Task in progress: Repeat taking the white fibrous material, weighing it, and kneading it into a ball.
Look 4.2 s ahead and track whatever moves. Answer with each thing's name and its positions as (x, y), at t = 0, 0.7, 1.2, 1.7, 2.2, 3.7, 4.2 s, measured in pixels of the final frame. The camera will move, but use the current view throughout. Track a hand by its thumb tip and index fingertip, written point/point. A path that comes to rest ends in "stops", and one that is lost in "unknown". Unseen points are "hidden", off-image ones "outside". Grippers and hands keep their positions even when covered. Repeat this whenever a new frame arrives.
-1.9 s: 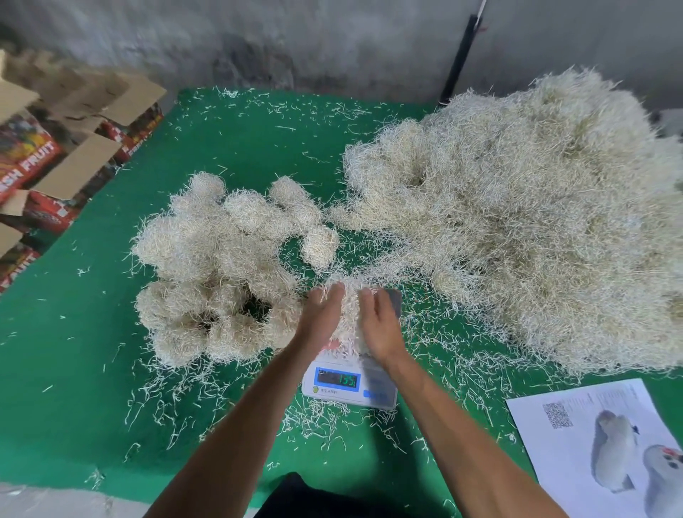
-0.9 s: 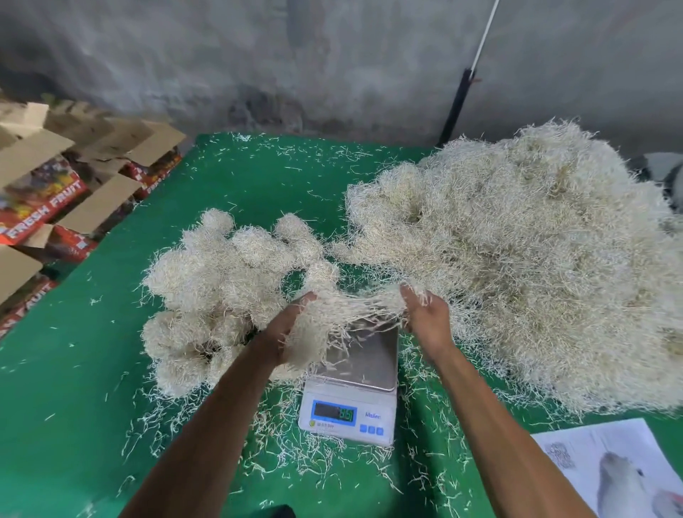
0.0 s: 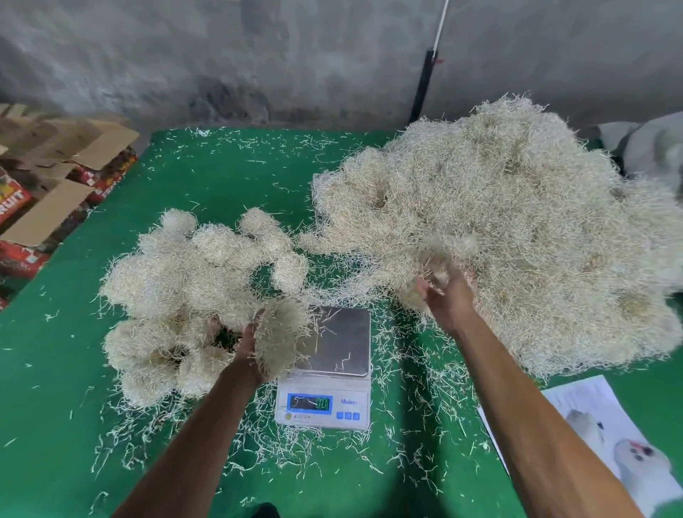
clump of white fibrous material: (282, 335) (319, 328) (319, 328) (319, 328) (325, 325) (297, 330) (317, 324)
left hand: (265, 327)/(277, 326) (293, 315)/(283, 344) (284, 326)/(273, 353) (280, 321)/(263, 351) (332, 345)/(321, 285) (298, 320)/(291, 314) (316, 307)/(302, 290)
right hand: (438, 266)/(438, 265) (385, 319)/(384, 314) (371, 318)/(368, 315) (373, 318)/(368, 316) (334, 338)/(344, 310) (435, 265)/(437, 267) (378, 294)/(384, 267)

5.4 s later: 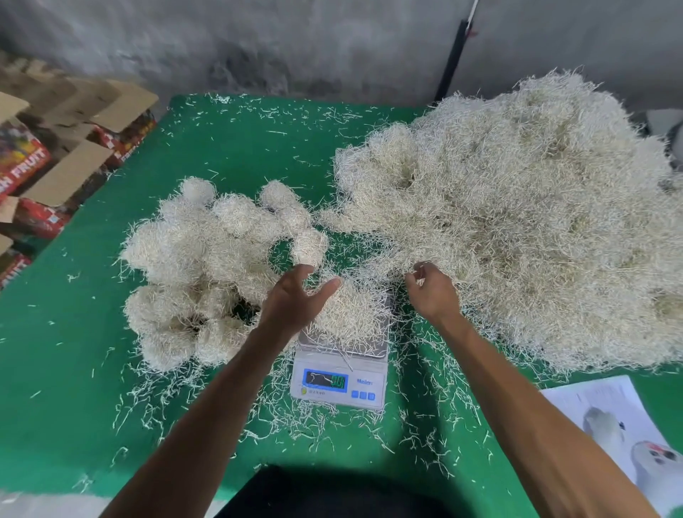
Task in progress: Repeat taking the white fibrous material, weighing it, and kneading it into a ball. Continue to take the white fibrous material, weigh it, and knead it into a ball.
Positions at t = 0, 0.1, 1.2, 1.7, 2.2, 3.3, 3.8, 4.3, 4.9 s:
clump of white fibrous material: (350, 313) (350, 313) (346, 310) (334, 258) (313, 229) (253, 252) (248, 221) (237, 224) (237, 224)
left hand: (337, 281)/(313, 269) (337, 287)/(313, 275) (326, 273)/(309, 270) (317, 243)/(331, 261) (315, 228)/(331, 239) (209, 237)/(233, 237) (169, 256)/(201, 252) (218, 235)/(243, 236) (378, 213)/(384, 220)
right hand: (405, 272)/(416, 269) (392, 274)/(408, 272) (375, 281)/(380, 300) (320, 238)/(340, 218) (287, 206)/(305, 192) (222, 242)/(208, 223) (223, 229)/(212, 182) (245, 207)/(266, 181) (418, 225)/(440, 214)

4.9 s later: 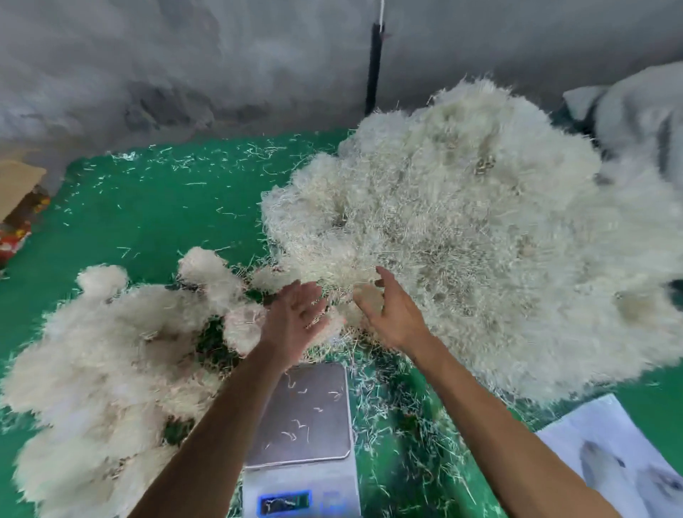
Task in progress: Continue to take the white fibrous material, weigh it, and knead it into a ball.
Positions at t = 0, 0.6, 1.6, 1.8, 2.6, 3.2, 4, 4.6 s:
clump of white fibrous material: hidden (370, 330) (254, 391) (260, 391) (273, 411) (273, 411) (258, 408) (232, 439)
left hand: (303, 286)/(316, 286) (365, 297)/(361, 308) (234, 378)/(237, 354) (241, 392)/(244, 376) (216, 436)/(229, 444) (227, 449)/(238, 449) (224, 440)/(231, 443) (234, 419)/(257, 415)
right hand: (353, 292)/(377, 265) (368, 335)/(368, 313) (251, 356)/(228, 372) (232, 372)/(271, 341) (301, 390)/(302, 360) (315, 402)/(315, 369) (247, 422)/(283, 372) (234, 396)/(247, 407)

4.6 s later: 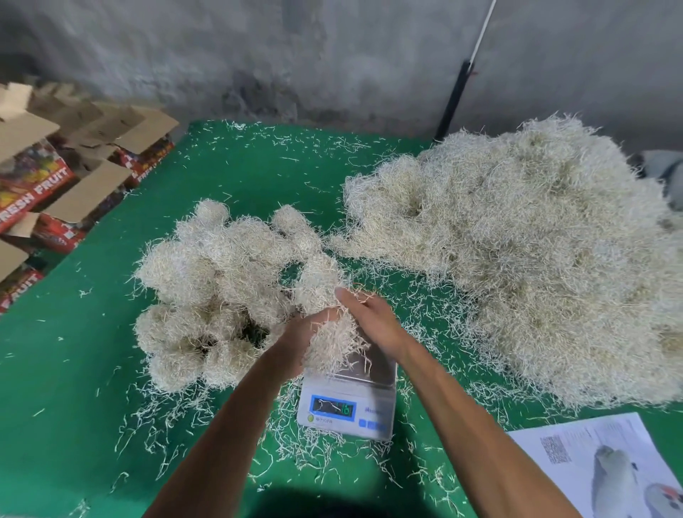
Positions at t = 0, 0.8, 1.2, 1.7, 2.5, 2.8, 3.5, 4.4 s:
clump of white fibrous material: (329, 323) (318, 329) (326, 335) (333, 331) (343, 332) (339, 331) (334, 328) (340, 338)
left hand: (328, 314)/(344, 317) (328, 321)/(334, 323) (325, 327)/(330, 333) (332, 318)/(337, 333) (350, 334)/(345, 343) unknown
right hand: (339, 291)/(340, 307) (417, 279)/(412, 286) (428, 292)/(433, 291) (388, 297)/(393, 324) (375, 331)/(366, 287) (416, 303)/(414, 306) (393, 316)/(383, 324) (343, 347)/(359, 303)

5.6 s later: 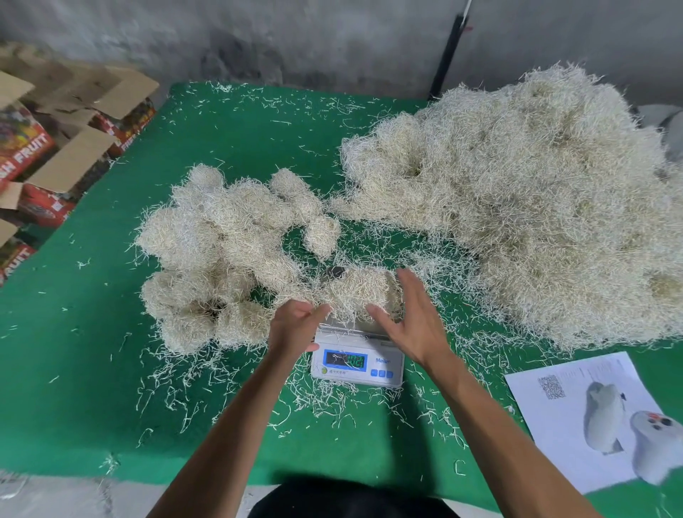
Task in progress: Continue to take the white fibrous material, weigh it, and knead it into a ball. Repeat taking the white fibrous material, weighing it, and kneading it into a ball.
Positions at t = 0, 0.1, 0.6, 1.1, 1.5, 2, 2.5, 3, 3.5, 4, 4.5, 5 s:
clump of white fibrous material: (359, 294) (359, 294) (300, 297) (303, 275) (292, 271) (249, 277) (250, 293) (229, 275) (273, 269) hidden hidden hidden
clump of white fibrous material: hidden hidden hidden hidden hidden hidden hidden hidden hidden (438, 180) (417, 201) (394, 158)
left hand: (328, 305)/(314, 310) (318, 302)/(312, 317) (310, 287)/(325, 293) (308, 266)/(328, 270) (320, 269)/(333, 279) (235, 247)/(272, 249) (218, 275)/(274, 275) (231, 298)/(257, 305) (393, 242)/(382, 239) (447, 187)/(427, 166) (422, 214)/(412, 191) (400, 151)/(378, 147)
right hand: (370, 304)/(401, 266) (361, 292)/(400, 258) (303, 311)/(301, 291) (290, 269)/(287, 251) (278, 251)/(274, 229) (254, 278)/(238, 260) (244, 288)/(246, 289) (242, 271)/(246, 255) (407, 261)/(417, 241) (443, 195)/(453, 170) (429, 196)/(427, 186) (422, 171)/(423, 149)

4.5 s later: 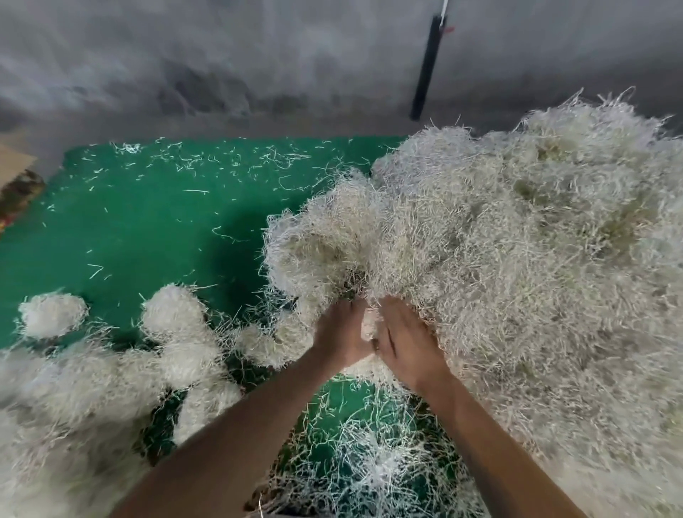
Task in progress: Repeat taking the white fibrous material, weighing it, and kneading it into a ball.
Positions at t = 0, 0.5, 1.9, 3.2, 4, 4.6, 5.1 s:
clump of white fibrous material: (368, 326) (294, 308) outside outside outside (93, 499) outside
left hand: (378, 345)/(363, 303) (294, 308)/(268, 283) outside/(73, 477) outside/(91, 511) outside unknown
right hand: (382, 326)/(381, 302) (346, 327)/(349, 282) outside/(270, 458) (275, 503)/(297, 472) outside/(375, 444) outside/(307, 516) (365, 516)/(405, 448)

